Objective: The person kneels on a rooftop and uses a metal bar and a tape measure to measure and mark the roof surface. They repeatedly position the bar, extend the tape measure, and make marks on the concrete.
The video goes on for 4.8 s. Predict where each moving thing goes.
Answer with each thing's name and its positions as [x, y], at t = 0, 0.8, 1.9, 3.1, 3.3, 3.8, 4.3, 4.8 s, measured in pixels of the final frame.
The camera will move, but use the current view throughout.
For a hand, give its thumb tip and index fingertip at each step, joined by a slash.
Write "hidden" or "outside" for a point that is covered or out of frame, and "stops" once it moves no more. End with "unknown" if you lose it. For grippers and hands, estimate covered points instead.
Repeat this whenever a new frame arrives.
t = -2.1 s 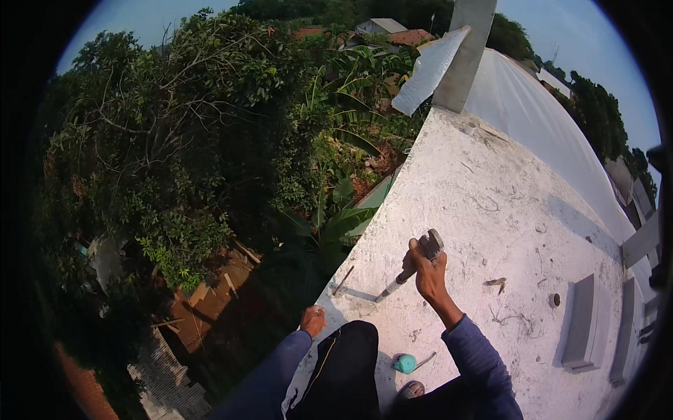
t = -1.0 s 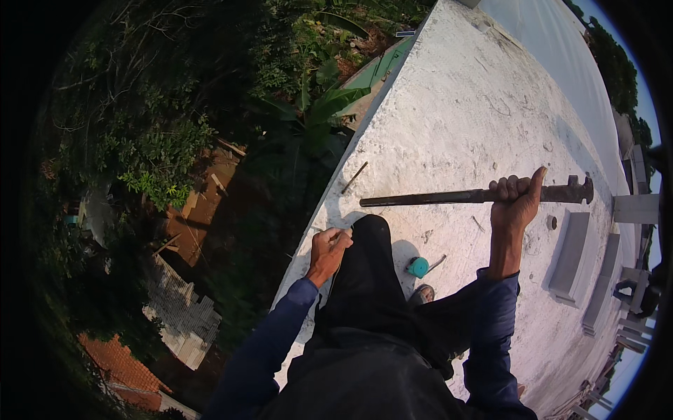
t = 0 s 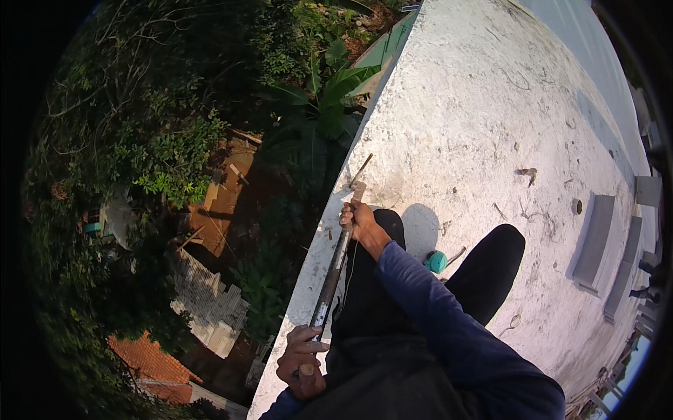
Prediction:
long metal rebar-bending bar: [334, 271] [338, 262] [327, 260] [320, 198] [337, 231] [332, 183] [387, 118] [333, 141]
left hand: [306, 364]/[318, 361] [302, 358]/[306, 350] [283, 360]/[296, 354] [247, 192]/[272, 234] [259, 243]/[280, 268] [203, 203]/[229, 234] [293, 39]/[308, 96] [298, 23]/[295, 59]
right hand: [352, 199]/[347, 203] [361, 200]/[357, 203] [340, 204]/[340, 205] [354, 179]/[346, 193] [379, 140]/[382, 145] [365, 151]/[370, 154] [360, 147]/[368, 152] [363, 147]/[369, 146]

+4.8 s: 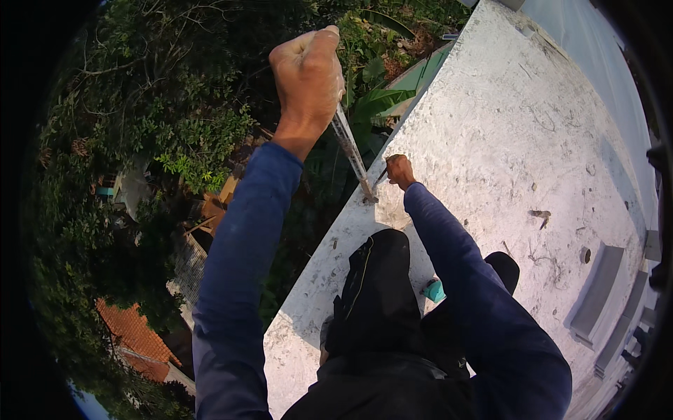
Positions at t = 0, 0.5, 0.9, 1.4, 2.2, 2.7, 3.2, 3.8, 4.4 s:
long metal rebar-bending bar: [350, 147] [344, 178] [333, 162] [364, 183] hidden hidden [351, 187] [317, 252] [312, 256]
left hand: [334, 30]/[326, 64] [301, 96]/[299, 142] [206, 133]/[209, 153] [321, 66]/[326, 132] [406, 83]/[385, 132] [418, 77]/[389, 123] [360, 235]/[330, 252] [266, 317]/[263, 297] [270, 310]/[257, 302]
right hand: [383, 165]/[389, 165] [349, 194]/[359, 190] [410, 180]/[425, 175] [367, 196]/[379, 194] [364, 187]/[369, 186] [366, 181]/[371, 179] [362, 198]/[361, 188] [346, 224]/[345, 215] [346, 238]/[353, 224]

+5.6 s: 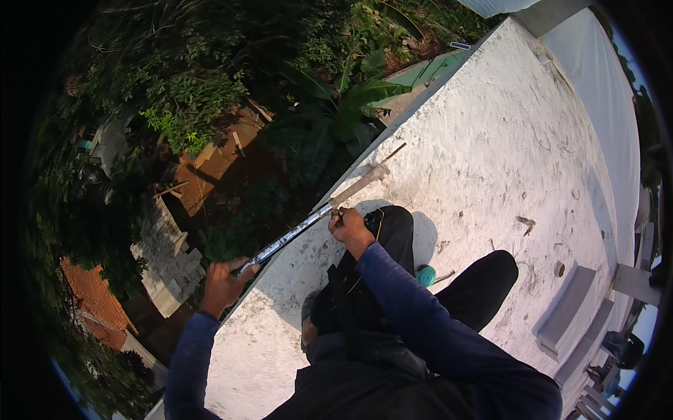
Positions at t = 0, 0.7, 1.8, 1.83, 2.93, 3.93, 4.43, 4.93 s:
left hand: [258, 270]/[246, 261] [255, 270]/[242, 262] [253, 263]/[250, 257] [253, 263]/[251, 257] [257, 254]/[255, 249] [215, 278]/[217, 260] [246, 273]/[237, 254] [202, 248]/[206, 235]
right hand: [340, 209]/[339, 208] [337, 201]/[335, 198] [340, 208]/[342, 206] [341, 208]/[342, 206] [339, 204]/[339, 203] [324, 214]/[320, 194] [326, 205]/[319, 192] [327, 202]/[318, 188]

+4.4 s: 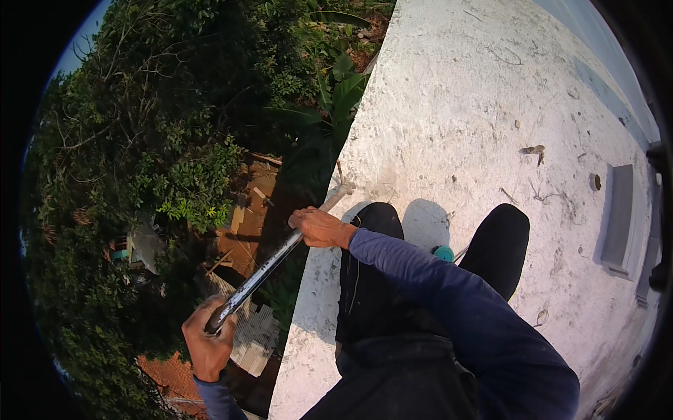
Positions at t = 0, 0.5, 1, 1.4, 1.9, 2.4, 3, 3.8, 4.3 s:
long metal rebar-bending bar: [285, 250] [281, 244] [284, 253] [289, 250] [283, 241] [267, 186] [259, 208] [386, 90] [351, 15]
left hand: [230, 317]/[220, 305] [195, 308]/[197, 298] [209, 319]/[215, 309] [206, 327]/[209, 314] [190, 315]/[193, 299] [168, 151]/[183, 138] [160, 211]/[167, 192] [304, 172]/[282, 148] [362, 105]/[340, 126]
right hand: [308, 234]/[296, 226] [307, 230]/[294, 223] [303, 242]/[292, 236] [303, 249]/[297, 235] [303, 237]/[302, 222] [300, 195]/[306, 187] [294, 201]/[304, 193] [418, 73]/[420, 71] outside

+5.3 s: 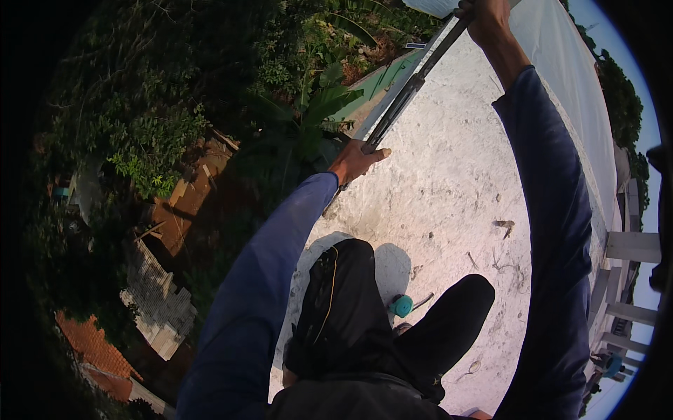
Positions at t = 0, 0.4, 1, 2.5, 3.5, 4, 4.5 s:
long metal rebar-bending bar: [416, 81] [399, 107] [403, 106] [420, 127] [411, 128] [420, 142] [391, 200]
left hand: [393, 150]/[369, 161] [374, 171]/[352, 183] [365, 175]/[352, 185] [368, 184]/[359, 181] [365, 175]/[354, 182] [385, 176]/[371, 176] [373, 189]/[360, 197]
right hand: outside [452, 13]/[443, 18] [465, 7]/[455, 15] [519, 26]/[511, 34] [515, 27]/[511, 42] [552, 42]/[531, 33] [596, 141]/[565, 130]

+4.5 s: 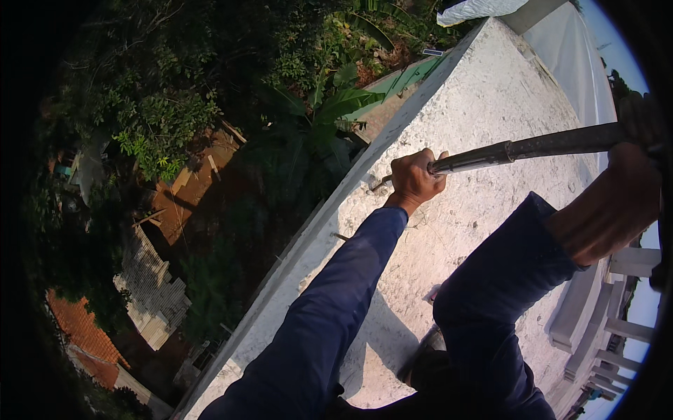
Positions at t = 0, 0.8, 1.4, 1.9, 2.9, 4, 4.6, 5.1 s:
long metal rebar-bending bar: [505, 152] [535, 158] [546, 277] [558, 191] [340, 270] [345, 267] [331, 261] [324, 257]

